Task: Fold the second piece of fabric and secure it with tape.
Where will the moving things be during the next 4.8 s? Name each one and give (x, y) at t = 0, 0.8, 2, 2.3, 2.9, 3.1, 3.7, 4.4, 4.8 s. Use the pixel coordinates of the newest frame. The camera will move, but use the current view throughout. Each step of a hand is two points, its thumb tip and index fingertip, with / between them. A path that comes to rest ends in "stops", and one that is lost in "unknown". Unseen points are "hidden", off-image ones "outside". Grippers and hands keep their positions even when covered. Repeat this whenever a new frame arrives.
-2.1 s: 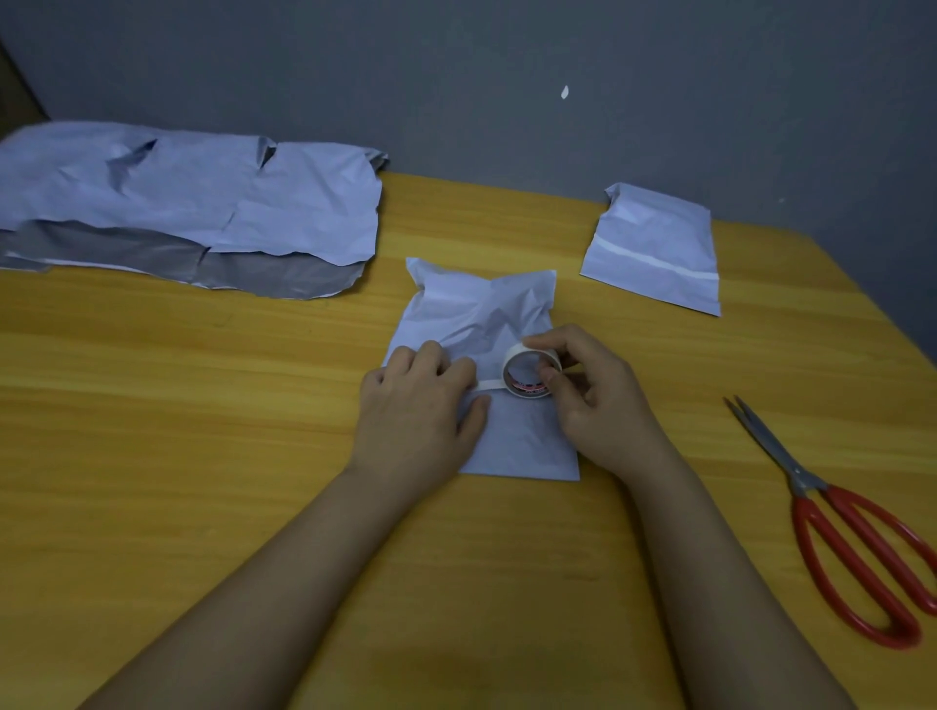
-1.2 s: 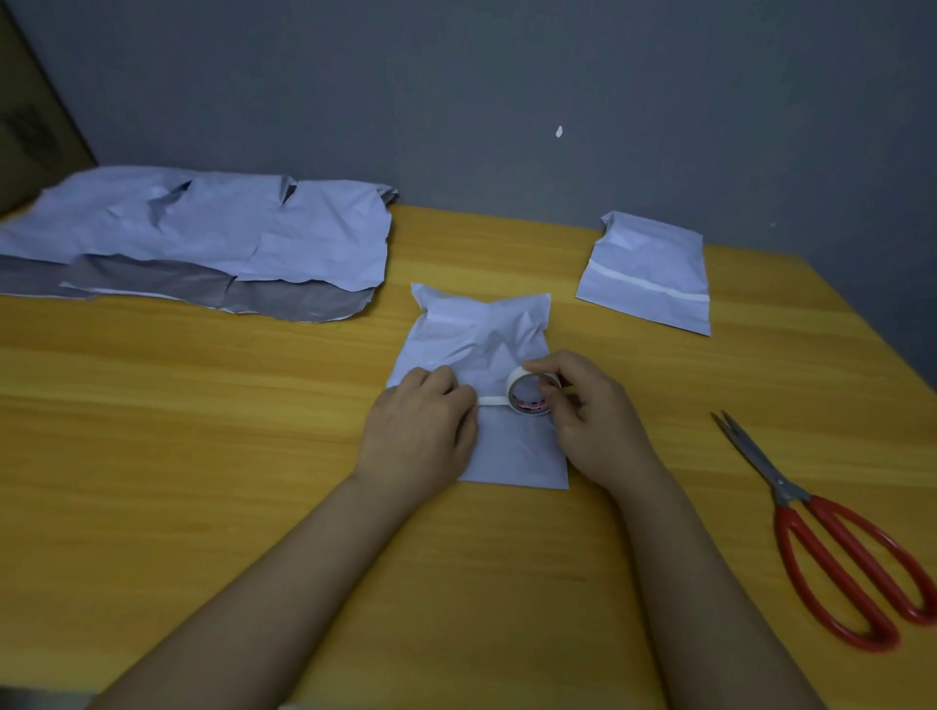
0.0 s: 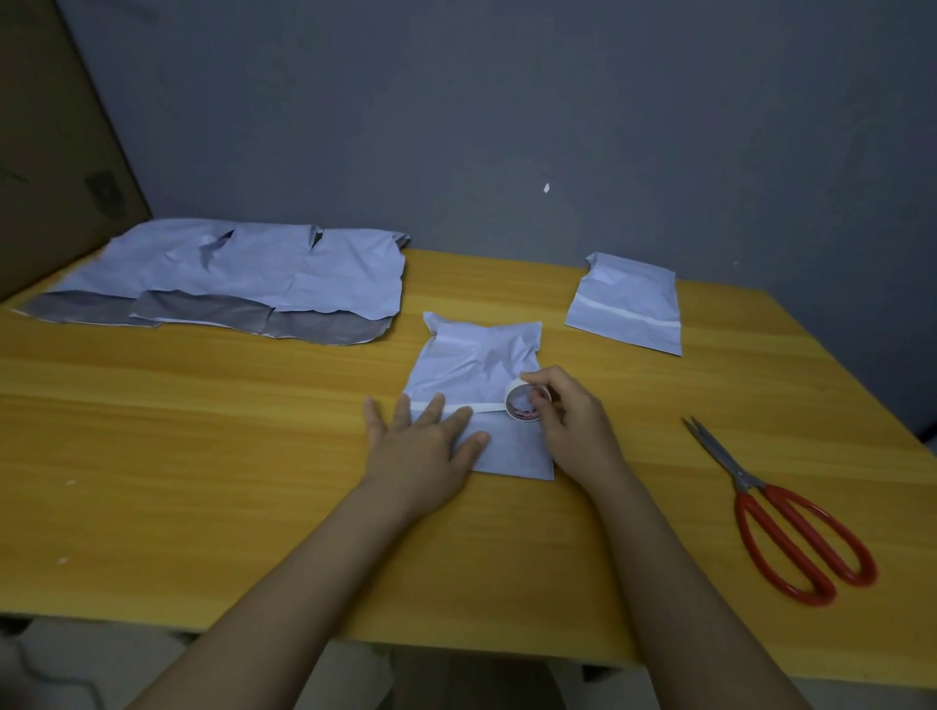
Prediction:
left hand: (482, 432)/(470, 402) (481, 414)/(474, 415) (468, 419)/(477, 411) (471, 417)/(477, 412) (459, 455)/(464, 449) (471, 434)/(466, 443) (471, 426)/(489, 391) (463, 435)/(468, 440) (472, 428)/(479, 426)

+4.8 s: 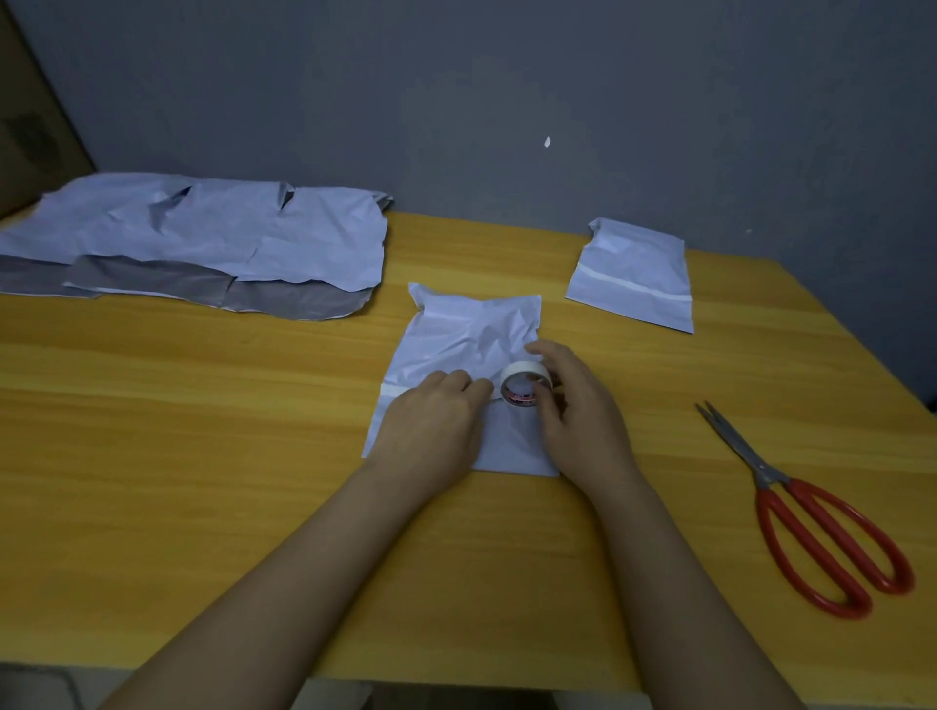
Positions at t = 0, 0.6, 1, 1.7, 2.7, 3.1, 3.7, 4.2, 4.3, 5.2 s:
small white tape roll: (526, 384) (520, 381) (521, 379) (519, 378) (536, 380) (544, 382) (543, 371) (548, 383) stops
left hand: (464, 417)/(472, 414) (471, 415)/(473, 420) (486, 413)/(478, 416) (499, 413)/(480, 407) (497, 410)/(480, 407) (497, 410)/(480, 407) (497, 411)/(478, 407) (496, 410)/(479, 407) (495, 407)/(478, 408) (510, 420)/(499, 412)
right hand: (540, 382)/(523, 346) (538, 385)/(517, 354) (537, 382)/(516, 349) (539, 377)/(515, 346) (560, 380)/(524, 350) (571, 384)/(533, 355) (561, 359)/(548, 340) (564, 376)/(550, 369) stops

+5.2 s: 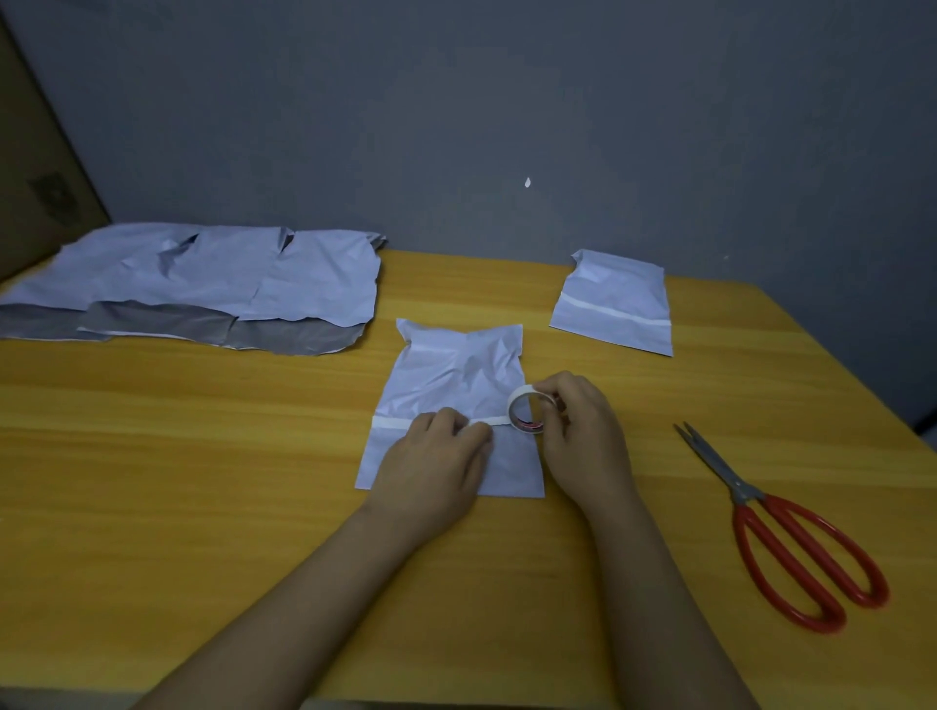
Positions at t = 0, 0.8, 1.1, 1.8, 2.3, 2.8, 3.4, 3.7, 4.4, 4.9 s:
small white tape roll: (533, 408) (533, 415) (533, 409) (526, 407) (519, 395) (502, 389) (531, 413) (530, 419) (516, 403) (501, 387)
left hand: (490, 445)/(484, 438) (483, 449)/(480, 445) (476, 448)/(484, 433) (495, 430)/(478, 409) (492, 433)/(477, 412) (491, 433)/(471, 414) (488, 432)/(474, 410) (489, 433)/(475, 411) (474, 431)/(474, 412) (475, 434)/(469, 415)
right hand: (546, 397)/(534, 398) (545, 405)/(536, 404) (544, 400)/(537, 397) (536, 395)/(529, 382) (531, 390)/(520, 378) (516, 381)/(502, 373) (541, 406)/(524, 387) (543, 412)/(526, 395) (523, 391)/(521, 375) (507, 377)/(496, 364)

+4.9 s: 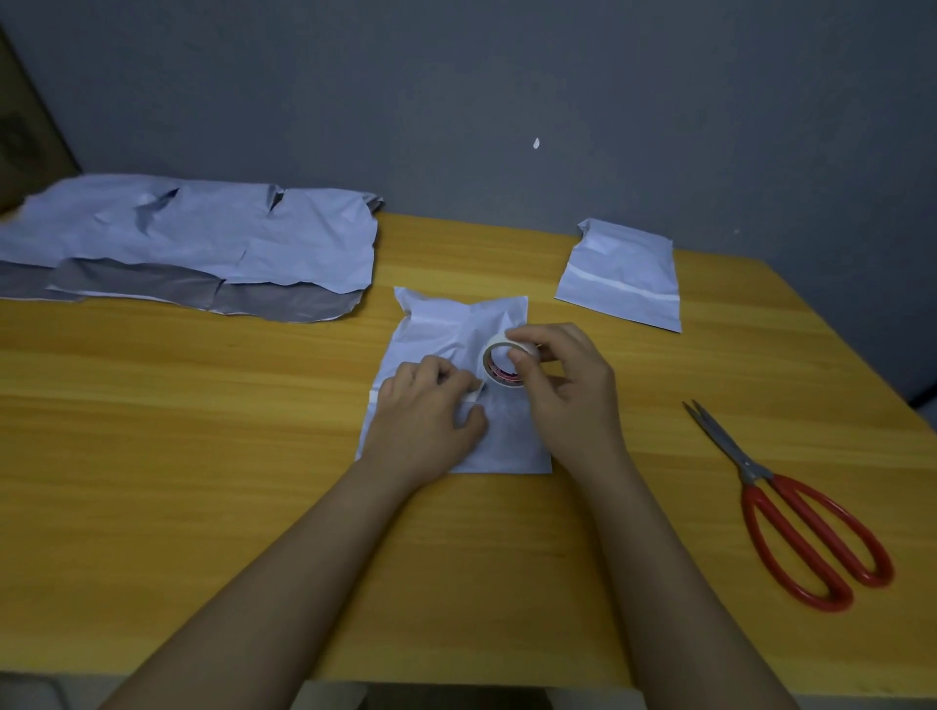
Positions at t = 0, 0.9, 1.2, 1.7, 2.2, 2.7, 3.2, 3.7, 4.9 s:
small white tape roll: (511, 360) (540, 389) (541, 394) (543, 393) (541, 395) stops
left hand: (481, 408)/(473, 389) (481, 404)/(479, 379) (481, 405)/(478, 373) (463, 401)/(476, 391) (466, 405)/(481, 405) (470, 411)/(477, 414) (482, 435)/(486, 393) (471, 424)/(477, 379) (509, 427)/(498, 432)
right hand: (517, 349)/(507, 335) (551, 381)/(534, 359) (551, 390)/(536, 369) (555, 388)/(542, 379) (553, 388)/(538, 376) (551, 383)/(533, 368) (552, 386)/(535, 372) (554, 387)/(534, 373) (546, 390)/(527, 370)

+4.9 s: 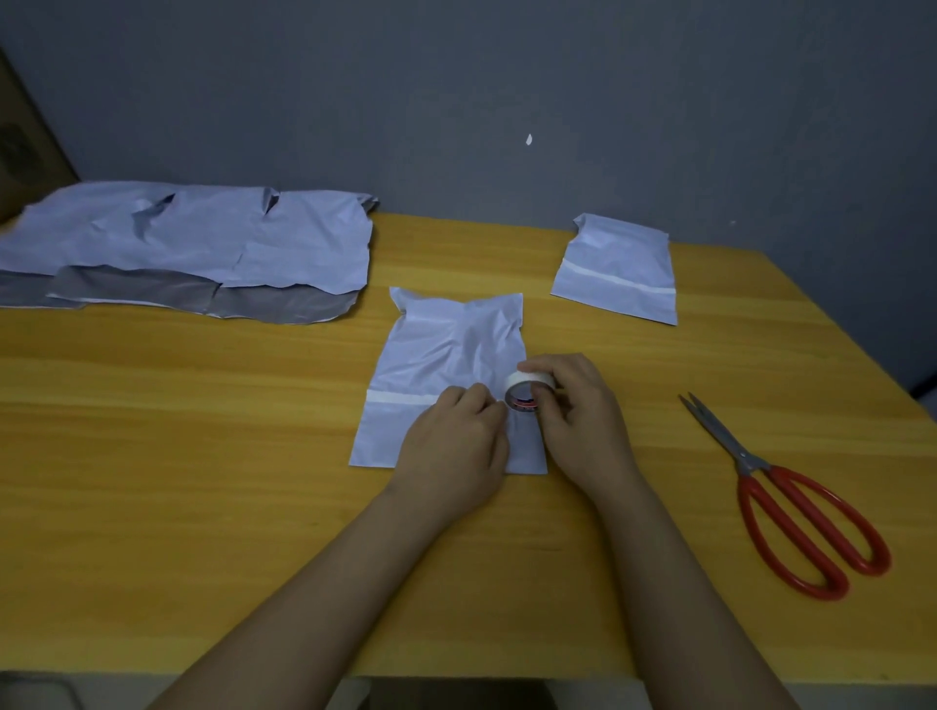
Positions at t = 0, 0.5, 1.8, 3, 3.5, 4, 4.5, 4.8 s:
small white tape roll: (530, 389) (526, 391) (557, 391) (555, 392) (552, 389) (556, 391) (567, 390) (567, 392)
left hand: (504, 423)/(494, 429) (502, 417)/(495, 422) (511, 423)/(507, 408) (529, 432)/(505, 437) (539, 428)/(531, 378) (537, 431)/(530, 385) stops
right hand: (542, 385)/(522, 366) (547, 387)/(519, 357) (542, 391)/(526, 369) (573, 390)/(552, 359) (572, 391)/(554, 358) (577, 392)/(556, 357) (589, 391)/(565, 357) (593, 395)/(568, 358)

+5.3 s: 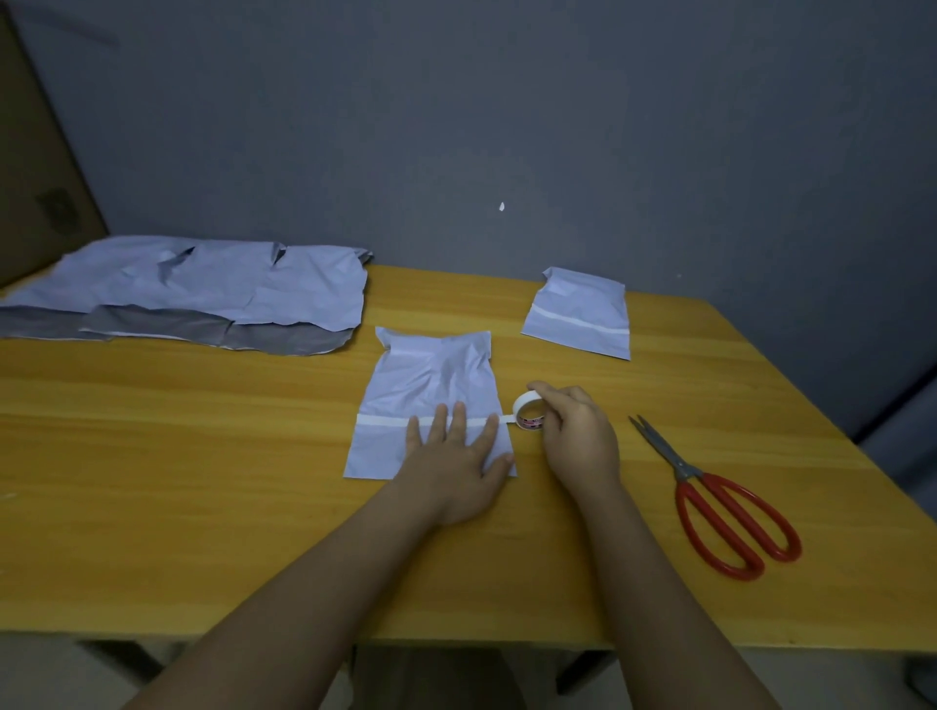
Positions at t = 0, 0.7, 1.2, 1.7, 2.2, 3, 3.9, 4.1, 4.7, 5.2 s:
small white tape roll: (533, 410) (560, 407) (557, 408) (557, 407) (556, 405) (558, 391) (564, 378) (572, 368) (653, 395) (684, 383)
red-handled scissors: (704, 489) (704, 489) (694, 490) (622, 506) (595, 498) (572, 463) (577, 469) (598, 465) (693, 473) (693, 473)
folded pale lavender fabric: (432, 404) (459, 411) (466, 415) stops
left hand: (508, 452)/(495, 406) (534, 400)/(543, 370) (540, 402)/(544, 391) (540, 384)/(549, 384) (565, 392)/(553, 398) (564, 378)/(552, 389) (569, 365)/(556, 378) (572, 351)/(561, 366) (645, 383)/(649, 388) (612, 379)/(613, 360)
right hand: (553, 407)/(531, 379) (641, 436)/(639, 402) (695, 494)/(719, 499) (592, 505)/(648, 538) (558, 484)/(624, 533) (533, 443)/(592, 486) (536, 455)/(587, 505) (569, 455)/(610, 476) (699, 433)/(706, 443) (686, 399)/(680, 400)

